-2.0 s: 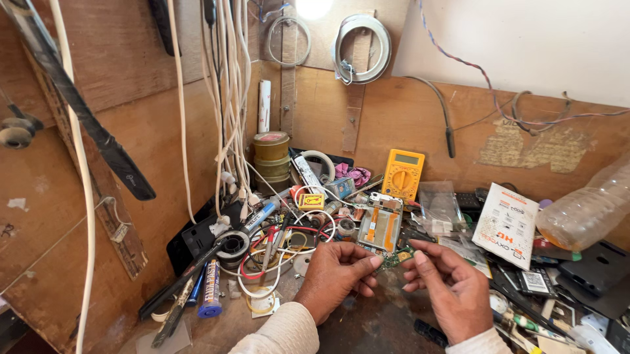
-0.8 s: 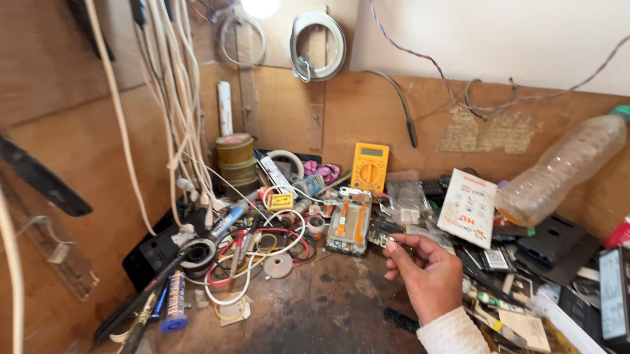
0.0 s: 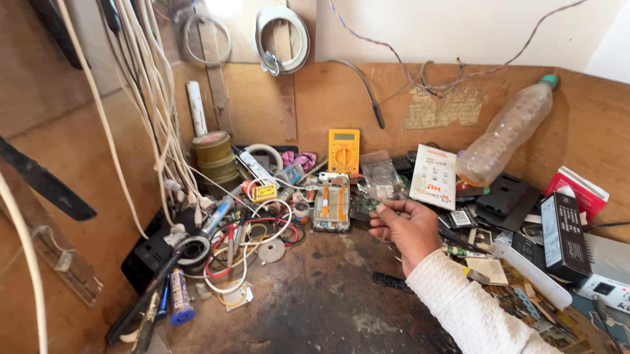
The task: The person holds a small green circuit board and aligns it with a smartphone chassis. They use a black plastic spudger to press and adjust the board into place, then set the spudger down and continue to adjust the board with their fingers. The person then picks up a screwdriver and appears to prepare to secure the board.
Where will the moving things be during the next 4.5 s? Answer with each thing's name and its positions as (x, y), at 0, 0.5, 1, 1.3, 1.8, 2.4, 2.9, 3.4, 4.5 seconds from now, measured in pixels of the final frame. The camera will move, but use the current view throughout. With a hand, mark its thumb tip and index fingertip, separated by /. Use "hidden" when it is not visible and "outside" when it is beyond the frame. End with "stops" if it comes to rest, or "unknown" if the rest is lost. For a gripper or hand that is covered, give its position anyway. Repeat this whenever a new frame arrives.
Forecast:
small green circuit board: (370, 206) (366, 208) (367, 202) (375, 208) (375, 198) (382, 212) (368, 217) (353, 223) (348, 225)
open smartphone chassis with orange flex cables: (333, 204) (333, 204) (333, 204) (333, 204) (338, 195) (324, 186) (322, 205) (318, 204) (314, 201)
right hand: (381, 207)/(381, 206) (378, 209)/(375, 205) (378, 203)/(374, 198) (380, 205)/(378, 200) (383, 208)/(383, 204) (376, 213)/(384, 190) (367, 217)/(371, 203) (366, 222)/(362, 209) (365, 222)/(364, 215)

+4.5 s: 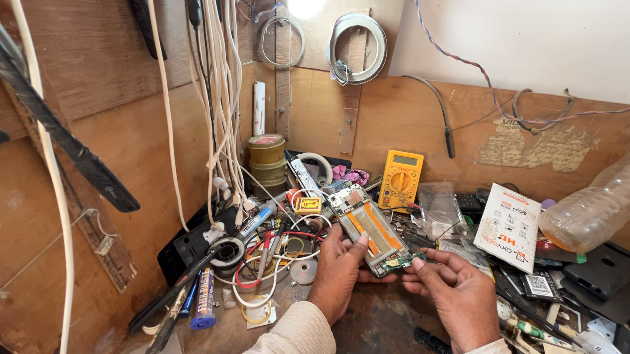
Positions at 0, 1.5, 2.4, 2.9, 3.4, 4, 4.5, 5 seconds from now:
small green circuit board: (400, 262) (396, 263) (407, 243) (414, 246) (397, 255) (385, 254) stops
open smartphone chassis with orange flex cables: (369, 229) (374, 231) (366, 229) (368, 246) (373, 299) (372, 299) (368, 301) (367, 304)
left hand: (364, 234)/(366, 223) (372, 235)/(371, 219) (361, 233)/(366, 227) (327, 211)/(353, 223) (381, 266)/(389, 259) (375, 265)/(381, 251) (373, 256)/(375, 251) (374, 256)/(374, 252)
right hand: (420, 263)/(419, 254) (415, 260)/(421, 258) (426, 254)/(427, 244) (426, 260)/(431, 243) (414, 258)/(412, 248) (398, 263)/(400, 257) stops

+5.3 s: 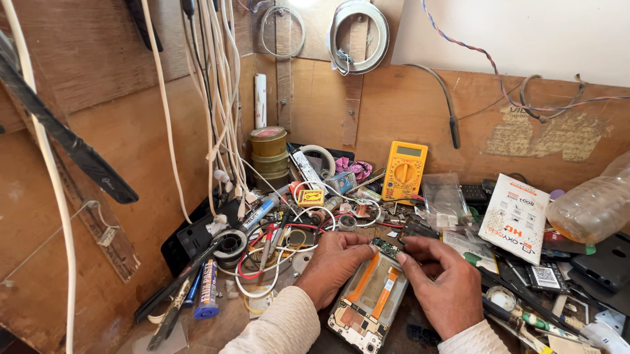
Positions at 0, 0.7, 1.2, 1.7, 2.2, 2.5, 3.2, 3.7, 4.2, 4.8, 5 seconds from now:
small green circuit board: (388, 249) (379, 247) (374, 250) (389, 254) (377, 252) (376, 247) (389, 249) (386, 253) stops
open smartphone chassis with orange flex cables: (371, 296) (367, 298) (365, 302) (369, 299) (366, 302) (365, 300) (371, 295) (373, 299) (373, 309) (373, 309) (374, 288)
thin black spudger tool: (534, 305) (534, 305) (534, 305) (534, 305) (534, 305) (534, 305) (534, 305) (534, 305) (510, 287) (479, 264) (416, 246)
left hand: (375, 251)/(376, 246) (374, 253)/(380, 246) (372, 261)/(381, 249) (372, 258)/(381, 247) (371, 261)/(383, 246) (371, 258)/(381, 244) (368, 256)/(372, 237) (376, 260)/(365, 224) (371, 248)/(352, 211) (376, 294)/(386, 266) (384, 319)/(383, 290)
right hand: (403, 258)/(408, 242) (389, 267)/(384, 249) (384, 274)/(379, 250) (397, 268)/(396, 246) (388, 275)/(382, 247) (385, 264)/(385, 245) (501, 272)/(498, 268) (563, 304)/(570, 300) (539, 308)/(550, 306) (449, 253)/(455, 251) (401, 249)/(419, 244)

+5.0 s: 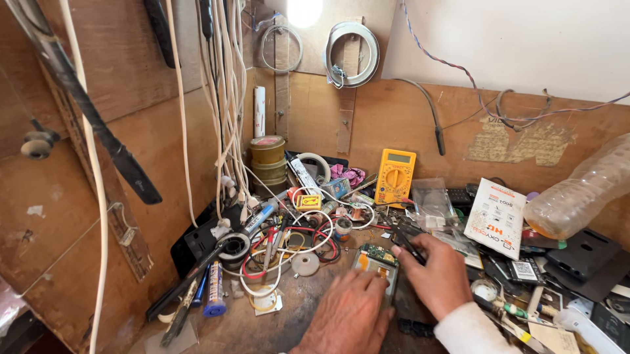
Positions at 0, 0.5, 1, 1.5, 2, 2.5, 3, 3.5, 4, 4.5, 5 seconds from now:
open smartphone chassis with orange flex cables: (375, 282) (375, 282) (381, 293) (383, 296) (379, 293) (377, 293) stops
thin black spudger tool: (409, 246) (396, 240) (389, 244) (384, 260) (388, 258) (417, 225) (423, 214) (422, 239) (417, 242) stops
left hand: (383, 314)/(380, 288) (389, 319)/(382, 292) (377, 290)/(369, 267) (370, 292)/(369, 270) (371, 288)/(361, 261) (368, 290)/(361, 263) (351, 259)/(348, 250) (369, 251)/(358, 252) stops
right hand: (396, 249)/(412, 245) (385, 253)/(402, 249) (386, 251)/(403, 250) (395, 272)/(394, 239) (395, 267)/(399, 245) (413, 239)/(406, 241) (418, 233)/(407, 237) (402, 244)/(401, 240) (395, 248)/(394, 245) stops

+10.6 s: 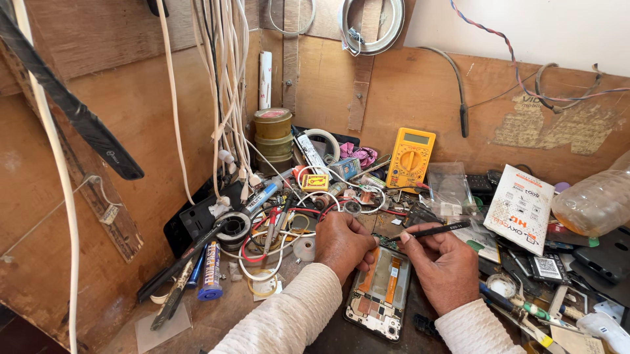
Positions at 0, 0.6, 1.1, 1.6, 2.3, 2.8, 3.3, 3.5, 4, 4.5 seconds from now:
left hand: (375, 240)/(367, 241) (375, 240)/(367, 241) (375, 241)/(368, 242) (376, 241)/(368, 243) (376, 241)/(368, 243) (374, 240)/(367, 240) (377, 230)/(368, 229) (379, 230)/(372, 240) (371, 228)/(369, 239) (368, 227)/(362, 234)

